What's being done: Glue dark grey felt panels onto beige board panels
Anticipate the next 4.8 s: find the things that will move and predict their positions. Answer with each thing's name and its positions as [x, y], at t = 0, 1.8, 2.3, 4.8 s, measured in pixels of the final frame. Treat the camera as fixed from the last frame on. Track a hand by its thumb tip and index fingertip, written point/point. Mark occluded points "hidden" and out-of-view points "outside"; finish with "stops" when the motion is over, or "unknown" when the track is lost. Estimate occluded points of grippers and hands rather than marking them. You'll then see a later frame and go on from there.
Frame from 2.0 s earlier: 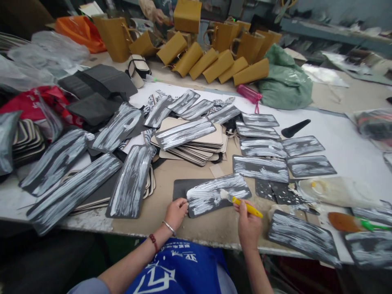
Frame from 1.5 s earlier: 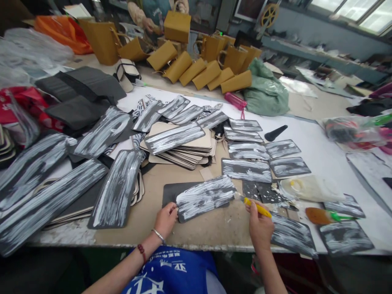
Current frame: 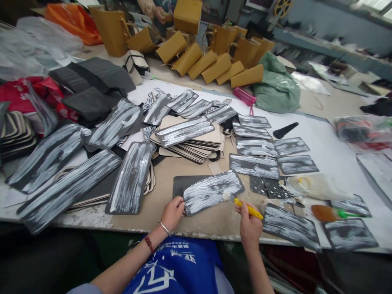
yellow-handled glue brush: [244, 206] [280, 210] [227, 195] [321, 188]
dark grey felt panel: [213, 192] [214, 143] stops
left hand: [184, 204]/[185, 207] [204, 159]/[202, 159] [188, 216]/[194, 206] unknown
right hand: [240, 203]/[238, 202] [281, 208]/[271, 205] [229, 192]/[226, 192] [319, 189]/[314, 187]

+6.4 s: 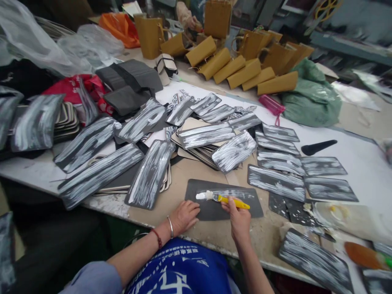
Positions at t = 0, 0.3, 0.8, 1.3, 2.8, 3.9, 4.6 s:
yellow-handled glue brush: [223, 199] [265, 203] [281, 218] [219, 224] [265, 214] [220, 212] [268, 208]
left hand: [197, 220]/[200, 212] [197, 219]/[200, 212] [196, 216]/[200, 212] [188, 213]/[199, 211] [194, 216]/[201, 213] [189, 217]/[199, 212] [198, 203]/[193, 196]
right hand: [229, 198]/[229, 198] [265, 200]/[263, 201] [282, 215]/[279, 215] [223, 223]/[220, 221] [261, 215]/[258, 209] [228, 210]/[225, 209] [267, 209]/[264, 203]

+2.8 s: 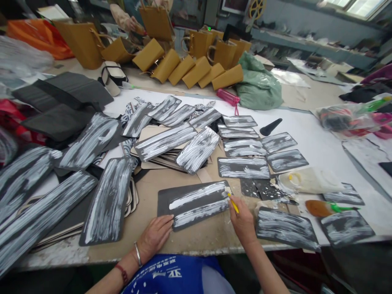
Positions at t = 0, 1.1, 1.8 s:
yellow-handled glue brush: [233, 203] [191, 216] [235, 196]
left hand: [167, 229]/[174, 223] [163, 232]/[173, 223] [170, 214]/[166, 207]
right hand: [229, 206]/[227, 199] [197, 212]/[197, 211] [233, 198]/[232, 192]

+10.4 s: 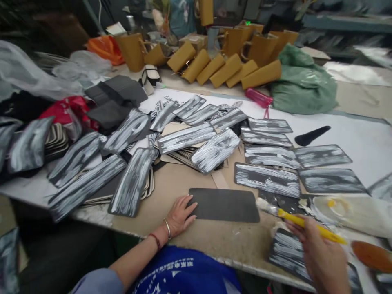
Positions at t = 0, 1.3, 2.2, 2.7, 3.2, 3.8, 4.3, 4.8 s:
yellow-handled glue brush: [297, 220] [229, 222] [248, 231] [210, 224] [205, 202] [272, 210] [204, 214] [237, 218]
left hand: [194, 216]/[197, 204] [182, 213]/[190, 208] [186, 217]/[190, 209] [186, 217]/[190, 209] [185, 217]/[190, 209] [186, 216]/[190, 209] [179, 214]/[189, 208] [187, 218]/[190, 210]
right hand: [306, 219]/[294, 217] [232, 220]/[229, 218] [246, 233]/[243, 225] [215, 228]/[213, 223] [208, 201]/[207, 200] [275, 208]/[272, 208] [207, 213]/[207, 211] [243, 218]/[240, 216]

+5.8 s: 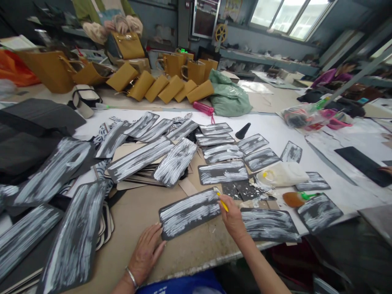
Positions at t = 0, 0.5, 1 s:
yellow-handled glue brush: [222, 203] [223, 225] [211, 226]
left hand: [162, 241]/[164, 230] [163, 241]/[165, 230] [160, 232]/[161, 222]
right hand: [219, 204]/[216, 198] [223, 230]/[218, 221] [210, 232]/[207, 226]

